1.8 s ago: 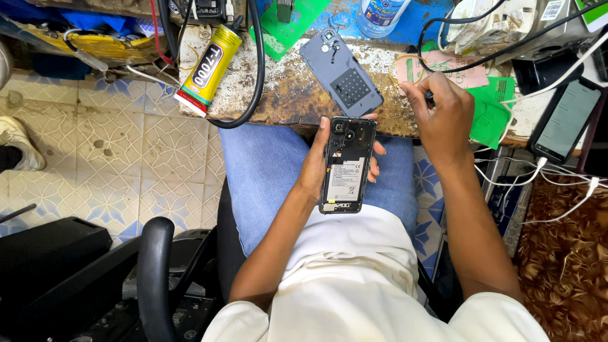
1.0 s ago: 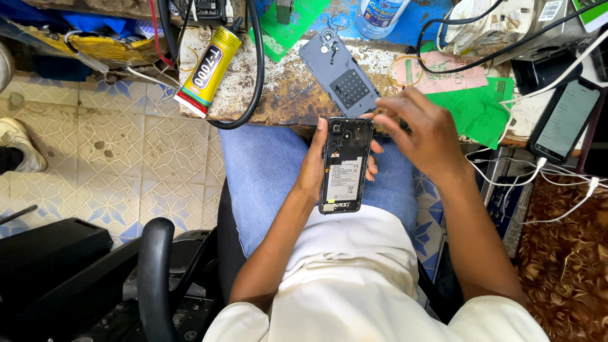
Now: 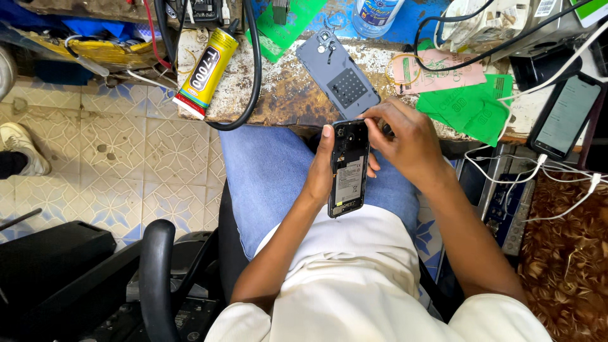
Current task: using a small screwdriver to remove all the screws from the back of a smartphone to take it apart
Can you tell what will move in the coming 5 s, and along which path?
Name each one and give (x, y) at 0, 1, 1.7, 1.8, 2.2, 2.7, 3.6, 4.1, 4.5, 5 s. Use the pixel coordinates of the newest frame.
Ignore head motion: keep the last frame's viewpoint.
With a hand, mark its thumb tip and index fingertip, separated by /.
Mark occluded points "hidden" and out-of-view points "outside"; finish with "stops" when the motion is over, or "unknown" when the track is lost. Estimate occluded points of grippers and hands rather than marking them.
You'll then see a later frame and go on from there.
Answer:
small green and black screwdriver: (386, 128) (382, 131) (388, 128) (385, 129) (381, 131) (396, 128) (381, 131) (421, 113) (411, 118) (399, 125)
left hand: (327, 128)/(375, 137) (325, 127)/(376, 139) (326, 129)/(378, 140) (327, 130)/(376, 140) (328, 126)/(359, 127) (323, 126)/(380, 139) (337, 129)/(380, 141) (326, 123)/(385, 139) (334, 138)/(374, 147) (328, 136)/(372, 147)
right hand: (367, 120)/(365, 116) (372, 119)/(367, 116) (373, 119)/(370, 113) (375, 118)/(370, 114) (375, 119)/(366, 114) (373, 122)/(369, 112) (370, 122)/(376, 120) (396, 108)/(398, 103) (371, 125)/(368, 119) (368, 124)/(364, 119)

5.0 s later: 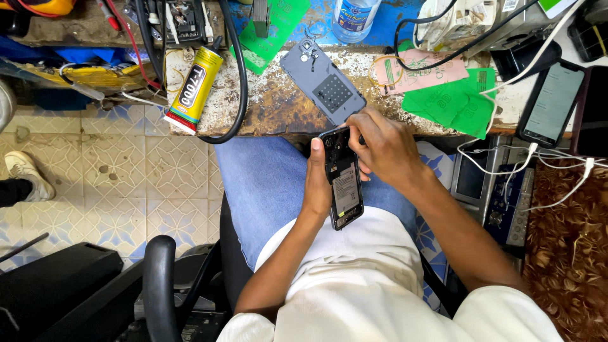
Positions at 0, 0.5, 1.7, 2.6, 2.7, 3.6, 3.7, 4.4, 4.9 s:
black smartphone with exposed battery: (342, 177) (339, 176) (348, 178) (344, 179) (345, 179) (326, 173) stops
small green and black screwdriver: (383, 126) (372, 133) (376, 133) (372, 141) (374, 140) (406, 110) (413, 114) (387, 137) (386, 138)
left hand: (314, 142)/(359, 149) (311, 138)/(361, 147) (331, 150)/(357, 129) (322, 151)/(349, 130) (322, 148)/(356, 130) (278, 138)/(352, 137) (287, 142)/(337, 121) stops
right hand: (353, 127)/(349, 123) (356, 124)/(352, 119) (364, 131)/(368, 127) (357, 132)/(357, 129) (356, 129)/(359, 128) (392, 97)/(395, 62) (394, 98)/(399, 62) (392, 137)/(392, 131) (393, 135)/(393, 133)

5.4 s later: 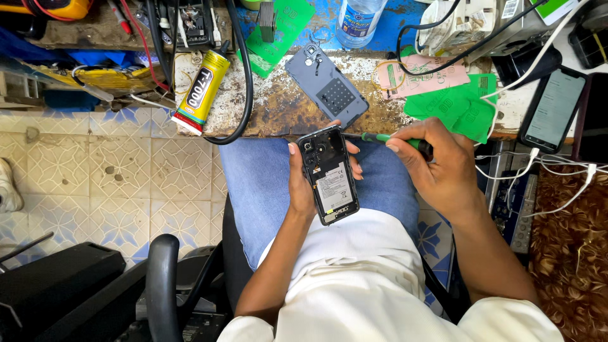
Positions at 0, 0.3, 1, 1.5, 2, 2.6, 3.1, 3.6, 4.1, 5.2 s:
black smartphone with exposed battery: (329, 176) (329, 176) (331, 175) (330, 175) (332, 177) (337, 180) (337, 179) (289, 157) (285, 158) (320, 170)
small green and black screwdriver: (388, 139) (388, 139) (377, 146) (380, 149) (409, 143) (375, 144) (377, 142) (400, 118) (419, 138) (347, 168)
left hand: (289, 146)/(340, 122) (290, 146)/(340, 122) (289, 140)/(360, 139) (287, 139)/(360, 141) (294, 146)/(346, 123) (299, 148)/(362, 142) (300, 147)/(362, 142) (235, 138)/(302, 117) (236, 137)/(287, 107) (280, 139)/(337, 120)
right hand: (393, 138)/(393, 133) (393, 137)/(392, 132) (384, 155)/(377, 144) (393, 156)/(388, 153) (393, 141)/(394, 139) (355, 150)/(348, 142) (358, 147)/(355, 138) (377, 118)/(388, 112) (419, 134)/(391, 128) (365, 176)/(356, 168)

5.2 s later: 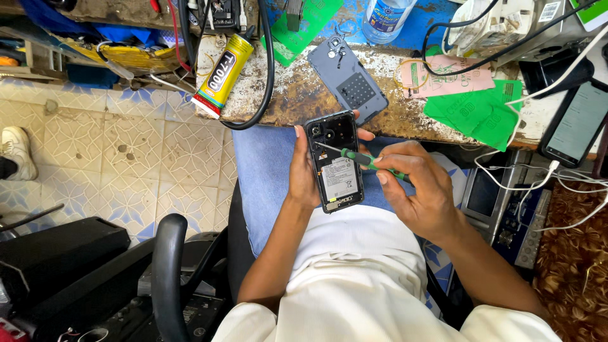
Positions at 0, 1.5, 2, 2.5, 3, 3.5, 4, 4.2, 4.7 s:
black smartphone with exposed battery: (335, 161) (350, 165) (351, 165) (349, 163) (346, 145) (348, 146) (351, 150) stops
small green and black screwdriver: (366, 161) (372, 145) (372, 142) (381, 137) (400, 109) (397, 125) (394, 129) stops
left hand: (299, 127)/(357, 113) (324, 129)/(367, 115) (324, 127)/(369, 118) (316, 119)/(375, 133) (309, 108)/(372, 106) (311, 105)/(369, 92) (313, 111)/(375, 96) (319, 114)/(370, 97) (326, 112)/(372, 97)
right hand: (382, 170)/(374, 161) (405, 160)/(382, 147) (394, 154)/(382, 141) (399, 145)/(392, 141) (411, 113)/(406, 109) (412, 129)/(406, 125) (411, 132)/(405, 129) (405, 135)/(399, 130) (403, 142)/(395, 140)

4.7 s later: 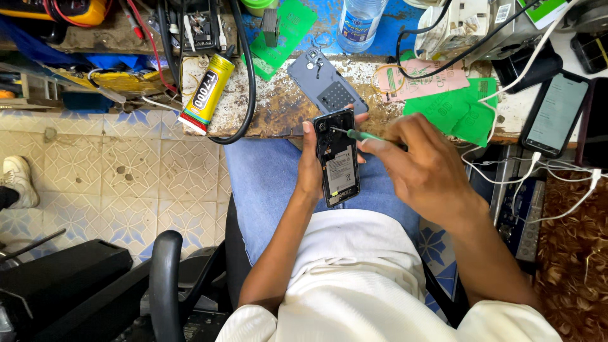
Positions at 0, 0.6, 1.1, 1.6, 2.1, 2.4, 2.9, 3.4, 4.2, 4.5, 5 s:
small green and black screwdriver: (369, 138) (368, 132) (372, 124) (372, 120) (371, 119) (373, 120) (369, 129) (370, 133) (377, 131) stops
left hand: (306, 123)/(350, 105) (301, 122)/(362, 119) (302, 126)/(352, 118) (297, 123)/(349, 111) (292, 115)/(347, 101) (290, 114)/(342, 97) (301, 121)/(349, 99) (317, 128)/(350, 102) (317, 124)/(353, 105) stops
right hand: (378, 146)/(369, 145) (372, 141)/(366, 123) (386, 133)/(378, 126) (384, 126)/(378, 122) (381, 128)/(376, 121) (387, 129)/(381, 123) (384, 134)/(378, 128) (388, 148)/(373, 131) (389, 138)/(383, 124) (385, 133)/(379, 124) (379, 132)/(377, 121)

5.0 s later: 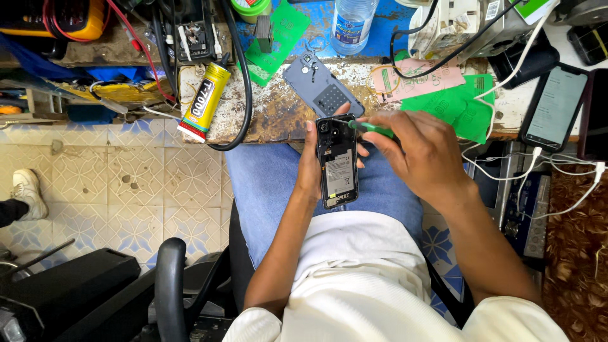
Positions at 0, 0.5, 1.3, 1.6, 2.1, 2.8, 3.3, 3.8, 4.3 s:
small green and black screwdriver: (369, 128) (366, 127) (366, 126) (365, 126) (365, 126) (366, 127) (372, 126) (369, 125) (416, 128)
right hand: (372, 132)/(370, 120) (378, 135)/(374, 131) (376, 132)/(373, 130) (376, 133)/(373, 130) (374, 132)/(371, 130) (377, 131)/(374, 128) (372, 131)/(370, 116) (379, 132)/(376, 123) (394, 123)/(399, 122)

